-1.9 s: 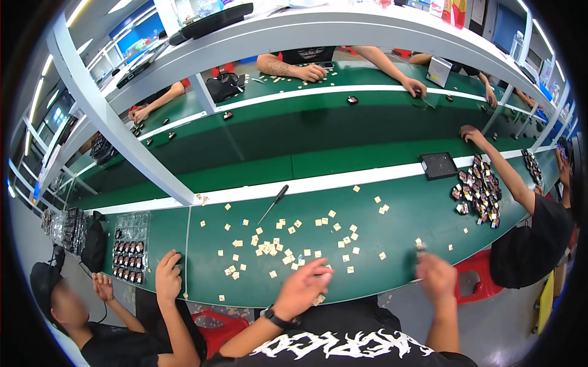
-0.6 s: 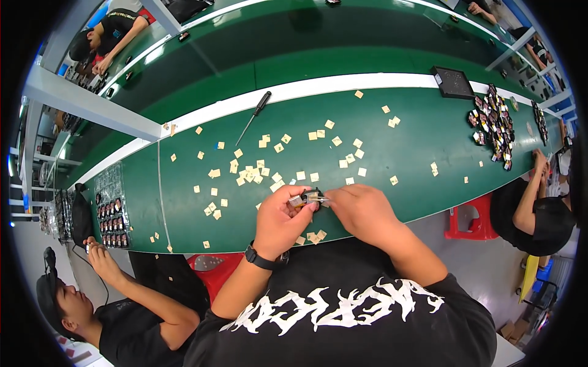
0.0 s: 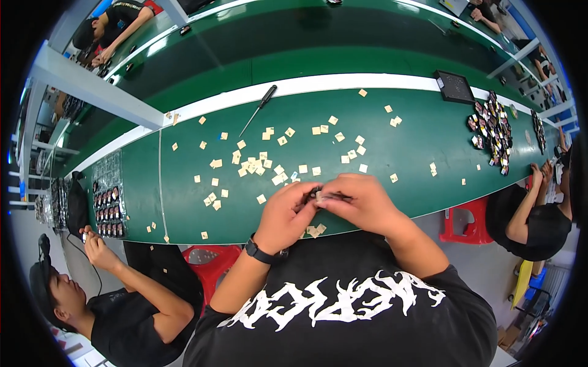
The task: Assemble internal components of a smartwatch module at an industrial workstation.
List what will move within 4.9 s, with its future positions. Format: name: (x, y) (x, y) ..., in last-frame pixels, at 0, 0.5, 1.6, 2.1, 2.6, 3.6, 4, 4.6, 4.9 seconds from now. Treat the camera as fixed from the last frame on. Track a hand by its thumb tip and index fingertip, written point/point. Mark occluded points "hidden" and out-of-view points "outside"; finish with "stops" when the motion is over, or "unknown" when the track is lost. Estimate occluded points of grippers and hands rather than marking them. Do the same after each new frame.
black smartwatch module with battery: (314, 194) (305, 192) (308, 188) (306, 191) (312, 196) (346, 270) (304, 219) (149, 208) (144, 205)
metal tweezers: (334, 195) (334, 191) (334, 185) (318, 173) (338, 161) (355, 278) hidden hidden hidden
left hand: (314, 202)/(319, 186) (306, 197)/(315, 181) (309, 201)/(313, 175) (307, 204)/(313, 178) (307, 204)/(314, 180) (330, 272)/(358, 234) (293, 210)/(296, 191) (149, 208)/(146, 206) (148, 198)/(139, 200)
right hand: (323, 205)/(320, 196) (325, 201)/(324, 192) (318, 193)/(318, 194) (308, 196)/(324, 189) (332, 172)/(332, 178) (351, 262)/(349, 252) (370, 242)/(377, 217) (472, 140)/(486, 140) (478, 143)/(485, 140)

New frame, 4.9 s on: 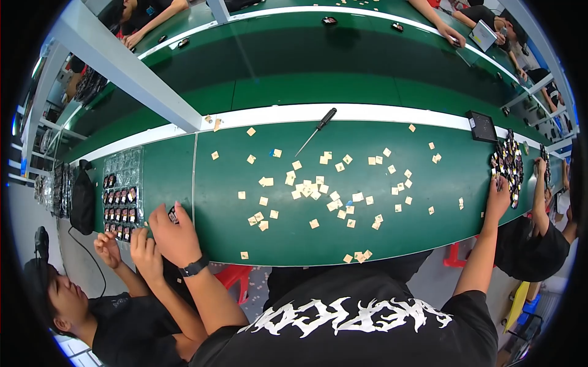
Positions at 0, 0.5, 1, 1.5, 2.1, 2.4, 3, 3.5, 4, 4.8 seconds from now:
black smartwatch module with battery: (174, 215) (163, 208) hidden hidden hidden hidden hidden hidden hidden hidden
black smartwatch module with battery: hidden (438, 194) (334, 198) (337, 208) (343, 209) stops
metal tweezers: hidden hidden (373, 199) (358, 220) (354, 214) (366, 215) (356, 219) (361, 221) (358, 220) (367, 221)
left hand: (175, 206)/(163, 207) (364, 241)/(372, 213) (333, 207)/(338, 180) (340, 216)/(344, 193) (338, 217)/(343, 191) (341, 217)/(349, 195) (337, 218)/(347, 193) (336, 215)/(348, 196) (338, 217)/(349, 194) (338, 219)/(352, 199)
right hand: (494, 179)/(500, 177) (442, 206)/(449, 188) (373, 208)/(371, 205) (349, 220)/(375, 231) (354, 218)/(364, 218) (360, 218)/(365, 213) (362, 227)/(366, 224) (358, 225)/(362, 219) (361, 227)/(367, 223) (356, 223)/(358, 210)

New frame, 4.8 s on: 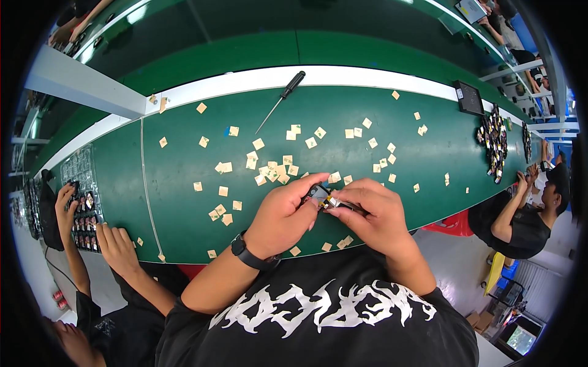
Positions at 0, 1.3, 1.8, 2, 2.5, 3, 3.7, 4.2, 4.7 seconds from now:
black smartwatch module with battery: (319, 195) (328, 198) (324, 196) (328, 199) (304, 199) (272, 203) (126, 180) (131, 176) (131, 176)
black smartwatch module with battery: hidden hidden hidden hidden hidden (477, 133) (386, 182) (333, 210) (308, 201)
metal tweezers: (347, 206) (340, 177) hidden hidden hidden hidden (386, 222) (339, 257) (357, 227)
left hand: (312, 203)/(328, 178) (319, 213)/(334, 180) (320, 206)/(331, 171) (322, 210)/(333, 176) (299, 215)/(302, 170) (275, 223)/(279, 172) (123, 179)/(119, 173) (136, 169)/(122, 163) (309, 211)/(316, 179)
right hand: (334, 208)/(336, 194) (326, 203)/(336, 191) (437, 169)/(436, 168) (468, 175)/(467, 180) (476, 139)/(482, 140) (478, 138)/(480, 134) (388, 205)/(387, 198) (349, 231)/(343, 225) (336, 227)/(345, 218)

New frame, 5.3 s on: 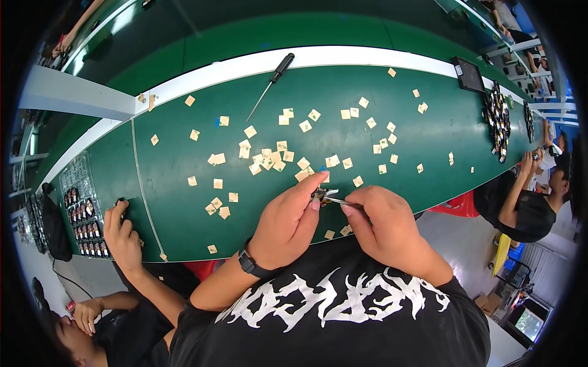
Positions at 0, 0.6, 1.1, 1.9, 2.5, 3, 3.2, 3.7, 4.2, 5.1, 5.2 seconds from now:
black smartwatch module with battery: (320, 195) (318, 197) (317, 195) (319, 195) (318, 198) (307, 197) (310, 196) (306, 200) (308, 195) (275, 191) (254, 184)
metal tweezers: (342, 202) (334, 197) (341, 194) (354, 191) (350, 175) hidden hidden hidden hidden hidden hidden
left hand: (312, 204)/(324, 173) (314, 204)/(322, 180) (313, 208)/(320, 174) (316, 209)/(322, 174) (315, 210)/(325, 173) (307, 199)/(315, 164) (308, 199)/(316, 165) (301, 194)/(316, 180) (308, 199)/(312, 163) (274, 202)/(276, 163) (253, 192)/(248, 156)
right hand: (347, 210)/(352, 206) (344, 205)/(345, 196) (331, 200)/(333, 196) (329, 202)/(327, 198) (322, 198)/(324, 186) (455, 152)/(455, 150) (479, 160)/(485, 159) (486, 159)/(496, 160) (489, 154)/(498, 155) (492, 146)/(496, 144) (493, 146)/(497, 146)

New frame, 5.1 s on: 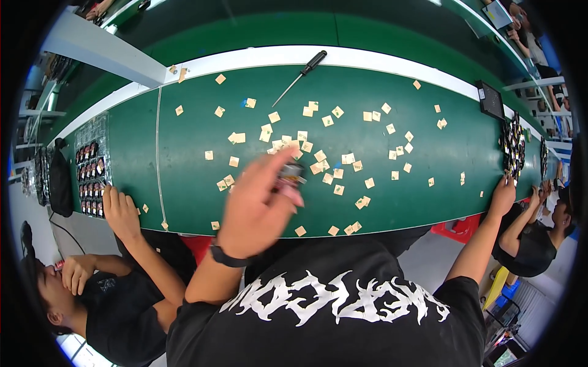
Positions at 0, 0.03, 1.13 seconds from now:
black smartwatch module with battery: (289, 175) (271, 165) (130, 144)
left hand: (286, 189)/(294, 151) (267, 175)/(268, 140) (214, 116)/(192, 85)

